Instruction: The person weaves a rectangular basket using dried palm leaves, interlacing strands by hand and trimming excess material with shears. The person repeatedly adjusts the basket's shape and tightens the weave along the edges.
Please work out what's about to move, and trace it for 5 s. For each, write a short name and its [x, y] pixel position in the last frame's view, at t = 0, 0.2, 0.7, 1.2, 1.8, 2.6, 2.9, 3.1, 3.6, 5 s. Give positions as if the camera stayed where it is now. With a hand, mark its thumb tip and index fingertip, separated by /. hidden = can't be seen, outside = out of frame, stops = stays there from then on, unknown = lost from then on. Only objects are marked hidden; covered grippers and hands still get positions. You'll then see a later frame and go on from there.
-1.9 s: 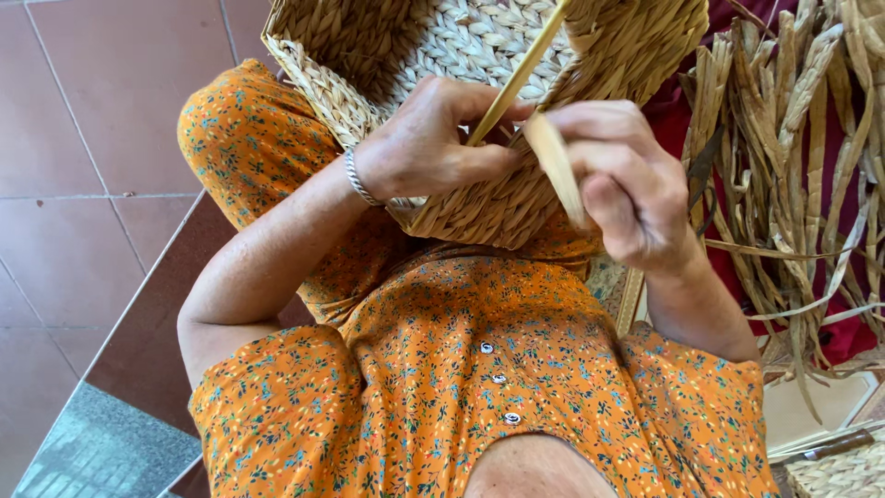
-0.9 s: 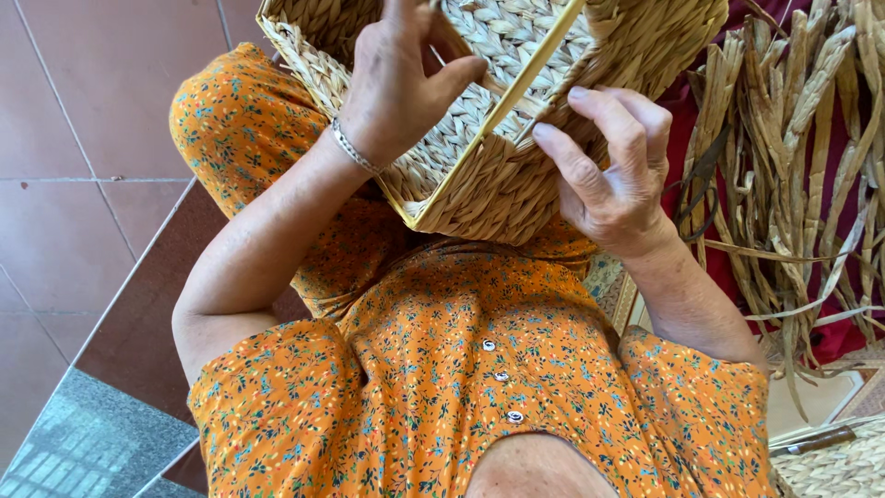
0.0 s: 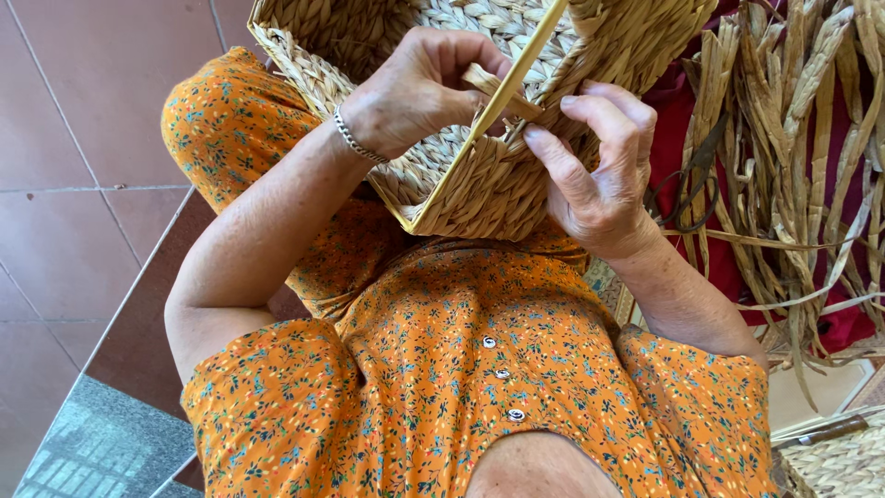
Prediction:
rectangular woven basket: [481, 77] [482, 78] [478, 78] [478, 82] [477, 82] [473, 75] [467, 72] [468, 68] [504, 63] [478, 63]
dried palm leaf weaving strand: [495, 89] [507, 84] [506, 92] [508, 98] [543, 143] [522, 146] [518, 162] [516, 186] [531, 200] [524, 100]
left hand: [499, 108]/[514, 80] [515, 115]/[528, 85] [514, 115]/[528, 78] [516, 109]/[518, 94] [489, 123]/[522, 66] [484, 176]/[504, 107] [486, 167]/[501, 72] [492, 168]/[500, 73] [505, 171]/[529, 61] [491, 132]/[512, 90]
right hand: [551, 142]/[530, 131] [553, 143]/[537, 133] [541, 123]/[552, 118] [558, 120]/[564, 123] [585, 161]/[588, 167] [515, 177]/[534, 189] [509, 204]/[531, 180] [536, 195]/[537, 165] [537, 168]/[531, 158] [527, 127]/[502, 80]

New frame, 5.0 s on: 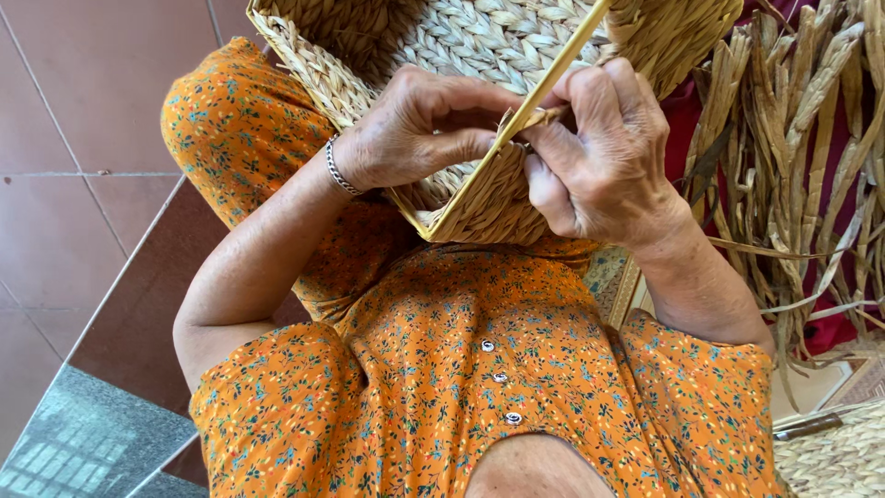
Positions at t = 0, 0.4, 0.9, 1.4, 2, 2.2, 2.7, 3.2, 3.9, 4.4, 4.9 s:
rectangular woven basket: [487, 80] [488, 79] [498, 82] [498, 81] [498, 83] [501, 86] [503, 86] [498, 92] [499, 88] stops
dried palm leaf weaving strand: [532, 119] [510, 115] [492, 120] [501, 106] [511, 114] [513, 122] [550, 192] [565, 185] [512, 100] [506, 122] [515, 123]
left hand: [497, 148]/[520, 107] [488, 93]/[511, 73] [471, 150]/[476, 100] [486, 119]/[508, 90] [519, 140]/[520, 125] [502, 138]/[528, 114] [480, 161]/[488, 90] [490, 195]/[513, 87] [523, 106]/[535, 98] [461, 141]/[493, 117] [499, 120]/[511, 93]
right hand: [535, 147]/[510, 100] [540, 154]/[546, 122] [523, 199]/[547, 152] [516, 199]/[535, 147] [530, 201]/[554, 159] [533, 180]/[564, 146] [594, 214]/[594, 219] [604, 227]/[604, 218] [540, 142]/[562, 158] [552, 172]/[532, 155] [543, 169]/[536, 154]

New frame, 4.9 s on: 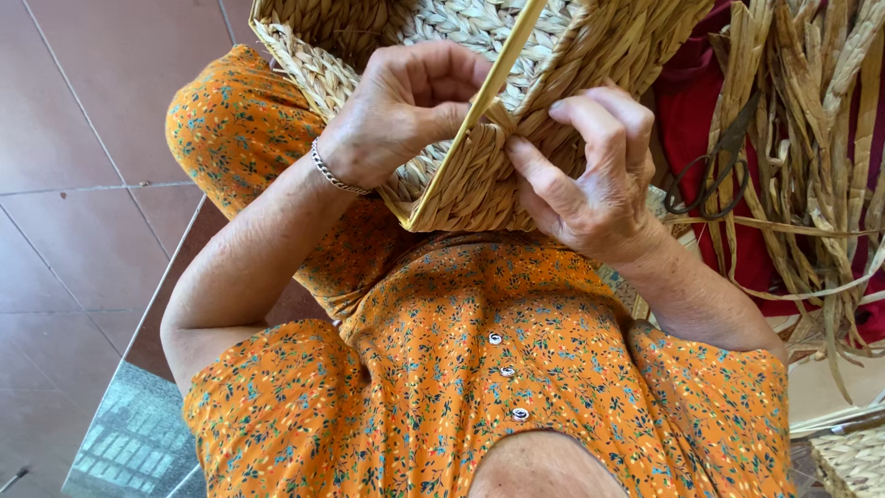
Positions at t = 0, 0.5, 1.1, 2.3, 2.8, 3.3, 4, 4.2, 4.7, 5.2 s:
rectangular woven basket: [477, 75] [473, 78] [478, 79] [390, 49] [324, 26] outside outside outside outside outside
dried palm leaf weaving strand: [498, 113] [498, 117] [510, 125] [330, 35] [216, 39] outside outside outside hidden hidden
dark metal shears: [719, 160] [719, 160] [719, 160] hidden [706, 146] [733, 122] outside outside outside outside
left hand: [480, 112]/[492, 84] [496, 122]/[497, 108] [487, 123]/[519, 84] [288, 14]/outside outside outside outside outside outside outside
right hand: [531, 160]/[516, 143] [539, 160]/[516, 138] [526, 143]/[540, 145] [723, 171]/[724, 173] [710, 158]/[723, 157] [719, 146]/[752, 134] [417, 68]/outside [399, 53]/outside [382, 61]/outside [363, 67]/outside

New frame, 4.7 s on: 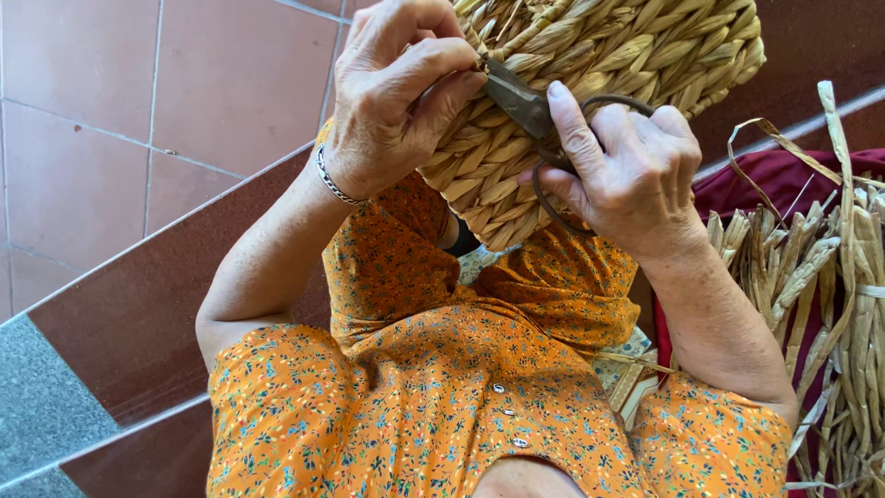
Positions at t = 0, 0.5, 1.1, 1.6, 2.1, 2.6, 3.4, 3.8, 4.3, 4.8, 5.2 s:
rectangular woven basket: [574, 83] [573, 84] [574, 84] [552, 105] [539, 111] [547, 119] [514, 109] [477, 131] [442, 153] [440, 155] [458, 154]
dark metal shears: [556, 130] [551, 128] [541, 134] [688, 138] [683, 150] [739, 125] [631, 234] [764, 232] [750, 237] [598, 138] [620, 139]
short thin palm leaf end: hidden hidden hidden hidden hidden hidden [607, 49] [562, 103] [532, 127] [524, 116] [537, 120]
left hand: [479, 76]/[462, 60] [478, 82]/[462, 64] [462, 77]/[447, 61] [432, 53]/[429, 37] [456, 101]/[462, 66] [450, 106]/[457, 78] [459, 136]/[426, 134] [400, 200]/[386, 188] [451, 205]/[454, 194] [535, 130]/[536, 134] [525, 125]/[518, 111]
right hand: [530, 177]/[553, 90] [519, 176]/[550, 86] [507, 175]/[532, 81] [645, 160]/[700, 116] [658, 161]/[714, 121] [736, 137]/[717, 138] [629, 230]/[613, 225] [746, 220]/[758, 211] [730, 232]/[751, 218] [596, 173]/[592, 118] [618, 168]/[616, 118]

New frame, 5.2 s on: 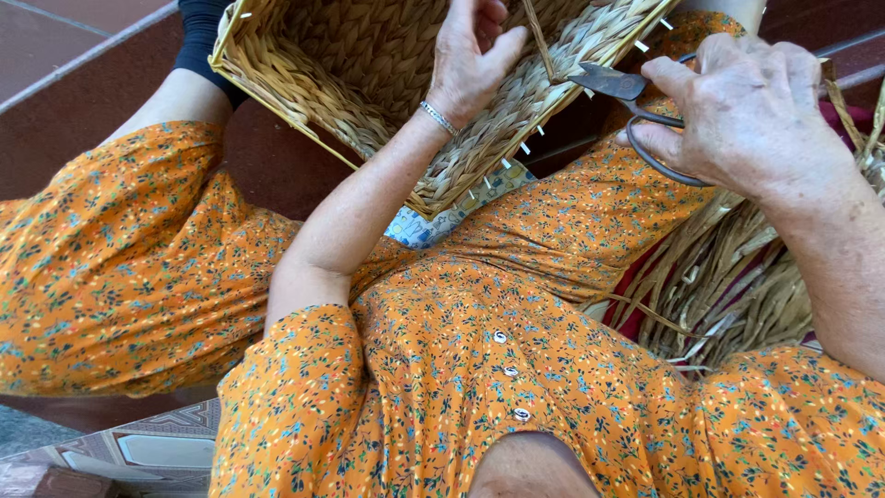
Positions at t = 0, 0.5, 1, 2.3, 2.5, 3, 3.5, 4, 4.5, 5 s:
rectangular woven basket: [422, 66] [419, 75] [418, 79] [413, 85] [421, 86] [435, 77] [435, 71] [434, 67] [430, 69] [458, 61]
dark metal shears: [643, 97] [624, 99] [608, 105] [581, 112] [606, 117] [797, 42] [778, 13] outside [673, 17] [661, 12]
short thin palm leaf end: [538, 39] [507, 44] [477, 49] [466, 63] hidden hidden hidden hidden hidden hidden
left hand: [521, 41]/[515, 17] [551, 82]/[546, 77] [547, 88]/[555, 79] [541, 93]/[548, 78] [520, 47]/[519, 44] [627, 18]/[606, 13] unknown
right hand: [640, 141]/[655, 70] [621, 144]/[642, 87] [601, 145]/[633, 92] [569, 145]/[609, 102] [600, 163]/[645, 111] [776, 119]/[842, 33] unknown

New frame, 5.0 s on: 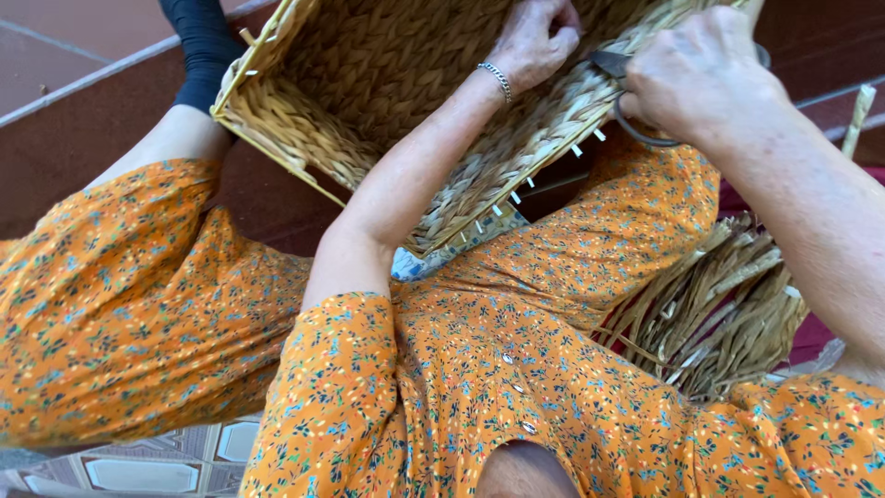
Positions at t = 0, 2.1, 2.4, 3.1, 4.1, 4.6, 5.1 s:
rectangular woven basket: [442, 90] hidden [394, 106] [387, 106] [450, 140] [450, 140] [441, 133]
dark metal shears: [631, 72] [545, 204] [647, 188] [599, 111] [650, 182] [649, 192] [640, 187]
right hand: [628, 111]/[666, 91] [537, 214]/[533, 191] [656, 190]/[623, 175] [586, 98]/[580, 121] [641, 198]/[640, 172] [636, 207]/[638, 179] [628, 204]/[633, 176]

